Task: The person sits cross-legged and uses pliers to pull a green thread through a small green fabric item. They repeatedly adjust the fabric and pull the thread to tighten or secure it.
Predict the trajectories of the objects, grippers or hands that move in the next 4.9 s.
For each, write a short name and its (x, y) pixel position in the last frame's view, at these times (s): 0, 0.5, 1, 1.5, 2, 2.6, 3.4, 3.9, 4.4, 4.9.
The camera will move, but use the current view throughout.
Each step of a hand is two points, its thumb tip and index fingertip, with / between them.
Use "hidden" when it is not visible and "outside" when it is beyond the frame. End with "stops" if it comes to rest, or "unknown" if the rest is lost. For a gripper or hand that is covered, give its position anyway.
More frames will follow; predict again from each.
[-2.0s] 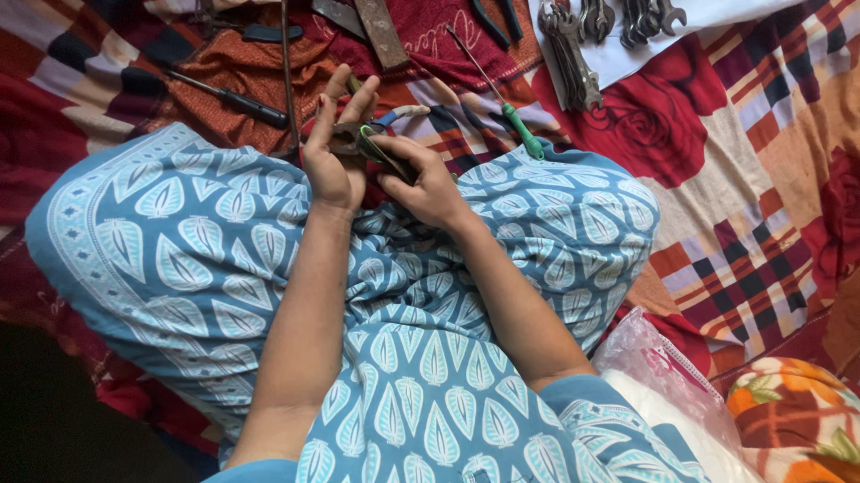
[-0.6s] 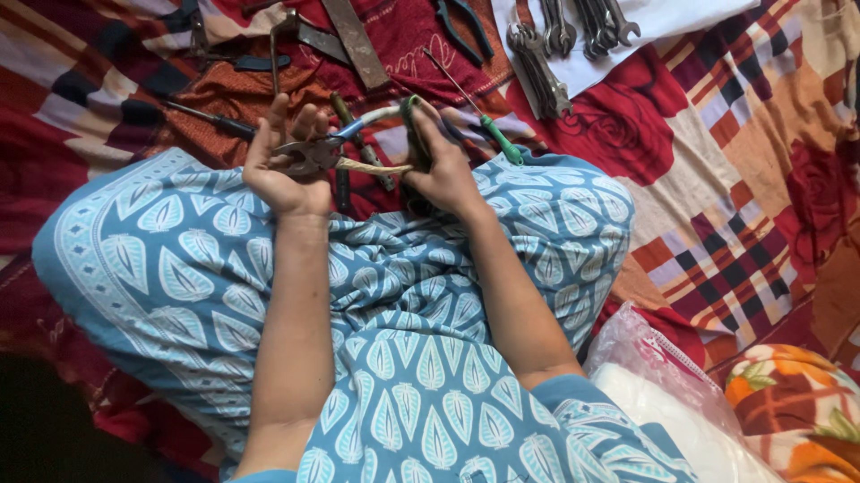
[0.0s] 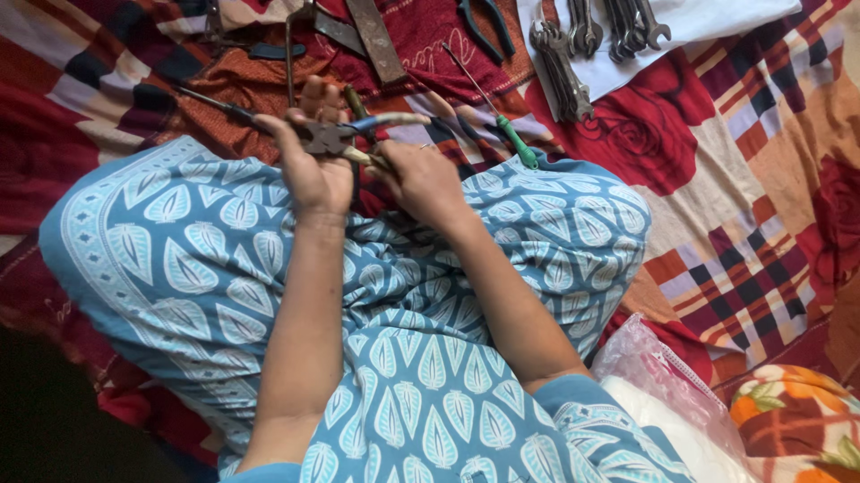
pliers with cream and blue handles: (352, 138) (344, 141) (365, 135) (343, 158) (332, 157) (450, 2) (462, 4) (462, 4) (459, 4) outside
green striped cloth: (386, 166) (444, 142) (403, 127) (415, 172) (447, 149) (446, 158) (443, 129) (475, 133) (397, 166) (399, 165)
short black-handled screwdriver: (356, 185) (356, 185) (356, 185) (356, 185) (356, 185) (356, 185) (344, 137) (353, 143) (345, 140) (350, 136)
left hand: (258, 122)/(300, 126) (246, 123)/(286, 127) (294, 112)/(331, 128) (230, 121)/(283, 148) (249, 113)/(275, 149) (324, 106)/(324, 98) (359, 143)/(345, 124) (382, 142)/(370, 132) (369, 134)/(362, 134) (377, 134)/(369, 137)
right hand: (371, 169)/(383, 163) (454, 103)/(458, 78) (395, 154)/(386, 124) (420, 163)/(422, 148) (379, 197)/(373, 122) (446, 72)/(475, 43) (432, 116)/(442, 93) (552, 91)/(527, 88) (429, 99)/(436, 86) (479, 96)/(490, 78)

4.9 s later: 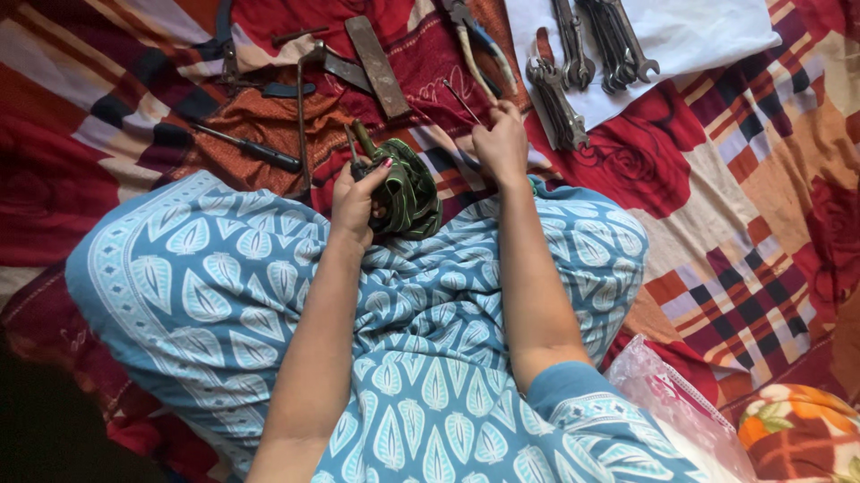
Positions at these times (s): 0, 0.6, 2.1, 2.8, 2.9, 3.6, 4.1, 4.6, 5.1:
pliers with cream and blue handles: (474, 38) (477, 73) stops
green striped cloth: (404, 192) (402, 181) (381, 156) (448, 148) (440, 161) (413, 177) stops
short black-handled screwdriver: (359, 166) (354, 171) (316, 184) (382, 169) (387, 173) (411, 193) (404, 189) stops
left hand: (383, 163)/(376, 166) (382, 168)/(369, 158) (339, 164)/(307, 156) (390, 173)/(391, 167) (397, 177)/(395, 175) (423, 196)/(415, 198) (408, 192)/(407, 175) (405, 188)/(401, 176) (413, 193)/(406, 177)
right hand: (479, 126)/(489, 108) (455, 137)/(457, 134) (408, 172)/(428, 174) (489, 154)/(476, 129) (456, 161)/(449, 136) (434, 156)/(424, 151) (425, 163)/(421, 148) (425, 165)/(417, 158) (445, 153)/(436, 142)

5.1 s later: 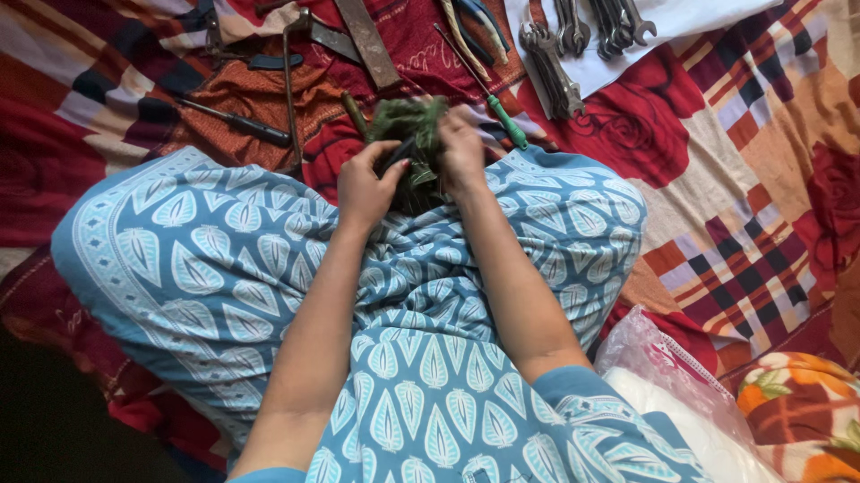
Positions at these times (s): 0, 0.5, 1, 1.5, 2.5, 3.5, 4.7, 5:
green striped cloth: (408, 145) (424, 140) (408, 138) (427, 134) (432, 139) (432, 136) (410, 157) (403, 171)
short black-handled screwdriver: (395, 154) (414, 160) (395, 131) (398, 134) (408, 142) (403, 144) (418, 147) (415, 167)
left hand: (405, 163)/(397, 147) (416, 174)/(414, 160) (391, 147)/(388, 133) (396, 150)/(394, 134) (406, 153)/(401, 144) (376, 141)/(395, 163) (379, 145)/(384, 158) (367, 130)/(374, 122)
right hand: (438, 122)/(429, 110) (468, 96)/(450, 96) (416, 141)/(411, 139) (438, 120)/(435, 107) (451, 117)/(448, 104) (452, 120)/(451, 103) (426, 130)/(411, 117) (411, 145)/(399, 153)

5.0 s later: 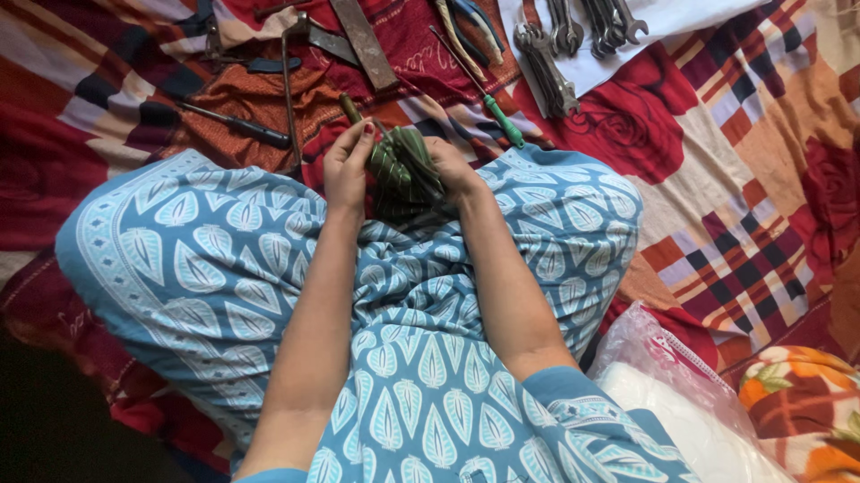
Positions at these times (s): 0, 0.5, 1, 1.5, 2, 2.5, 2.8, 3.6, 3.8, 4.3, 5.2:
green striped cloth: (402, 170) (401, 182) (421, 140) (399, 181) (392, 183) (398, 190) (396, 179) (398, 192) (395, 191) (394, 189) (386, 188)
short black-handled screwdriver: (414, 166) (379, 158) (345, 123) (371, 149) (351, 151) (372, 156) (371, 156) (361, 162) (359, 160) (353, 155) (339, 155)
left hand: (366, 130)/(373, 121) (316, 119)/(317, 119) (288, 110)/(287, 120) (332, 114)/(334, 118) (310, 110)/(313, 121) (341, 114)/(341, 121) (334, 116)/(341, 118) (327, 116)/(333, 116) (324, 115)/(328, 114) (322, 119)/(328, 117) (299, 118)/(313, 113)
right hand: (410, 144)/(398, 153) (404, 154)/(391, 164) (448, 118)/(446, 92) (392, 157)/(382, 160) (389, 168)/(374, 165) (391, 163)/(388, 170) (392, 154)/(383, 163) (390, 168)/(380, 169) (390, 177)/(379, 171) (385, 174)/(374, 166) (380, 181)/(369, 165)

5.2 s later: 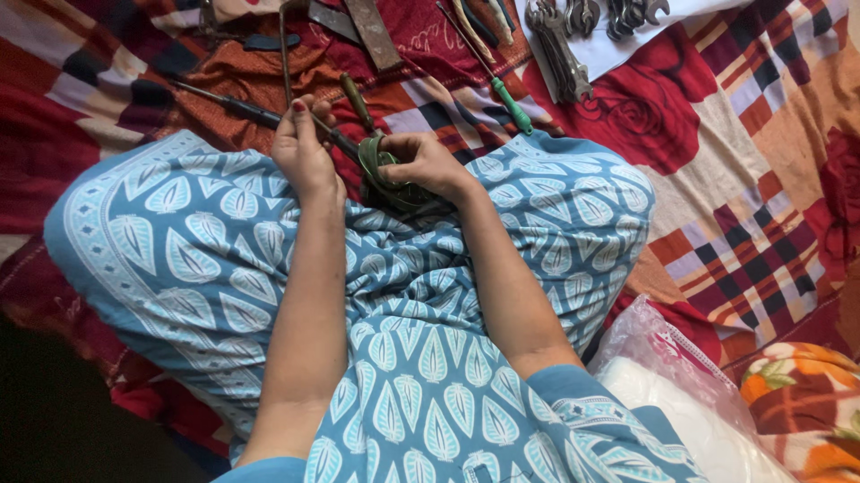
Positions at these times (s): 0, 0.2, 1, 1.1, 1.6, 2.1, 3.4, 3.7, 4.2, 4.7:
green striped cloth: (390, 177) (391, 180) (388, 173) (394, 163) (419, 141) (422, 155) (423, 146) (417, 147) (424, 145) (466, 122)
short black-handled screwdriver: (341, 142) (348, 146) (355, 140) (363, 140) (399, 145) (399, 103) (479, 66) stops
olive screwdriver with silver metal end: (361, 113) (361, 113) (361, 113) (361, 113) (361, 113) (361, 113) (387, 113) (359, 96) (385, 108) (354, 108)
left hand: (300, 103)/(314, 98) (307, 106)/(322, 102) (326, 105)/(346, 99) (361, 111)/(377, 106) (412, 147)/(413, 147) (402, 115)/(417, 103) (380, 128)/(358, 92) (343, 81)/(333, 63) (371, 112)/(368, 102) (331, 106)/(346, 122)
right hand: (383, 170)/(372, 153) (384, 165)/(376, 157) (382, 166)/(371, 160) (392, 148)/(382, 142) (425, 119)/(417, 101) (416, 138)/(413, 134) (440, 113)/(422, 119) (428, 117)/(409, 111) (451, 101)/(443, 88) (508, 89)/(495, 80)

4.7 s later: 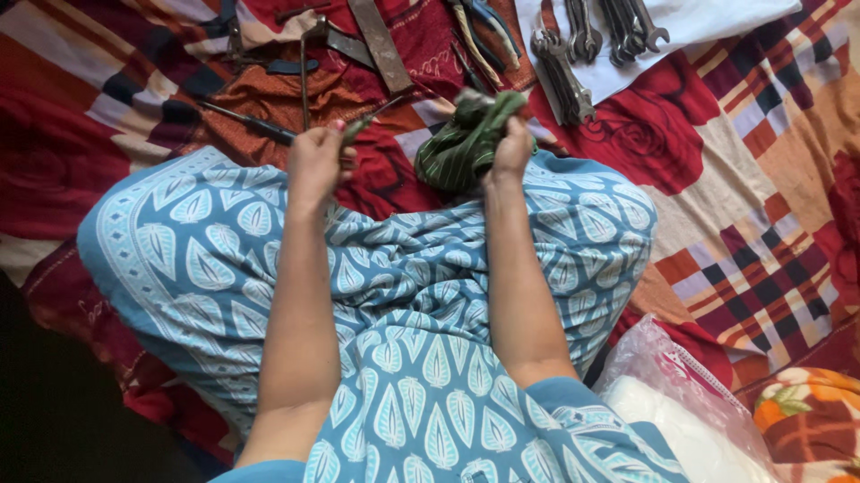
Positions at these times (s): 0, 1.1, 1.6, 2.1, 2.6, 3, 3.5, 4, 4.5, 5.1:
green striped cloth: (466, 142) (402, 166) (409, 164) (414, 164) (412, 162) (400, 161) (405, 160) (387, 160) (382, 159) (377, 143)
olive screwdriver with silver metal end: (356, 127) (389, 137) (389, 140) (396, 148) (395, 144) (385, 139) (390, 134) (356, 128) (353, 124) (336, 119)
left hand: (337, 125)/(350, 141) (383, 158)/(393, 126) (389, 153)/(395, 121) (400, 154)/(407, 142) (402, 161)/(407, 141) (389, 153)/(386, 128) (385, 151)/(388, 129) (344, 123)/(333, 109) (339, 118)/(320, 112) (351, 117)/(318, 90)
right hand: (507, 112)/(494, 103) (402, 160)/(394, 142) (415, 145)/(411, 132) (426, 136)/(416, 125) (420, 136)/(413, 134) (405, 142)/(404, 131) (426, 133)/(417, 128) (394, 163)/(390, 137) (386, 165)/(375, 140) (369, 193)/(358, 150)

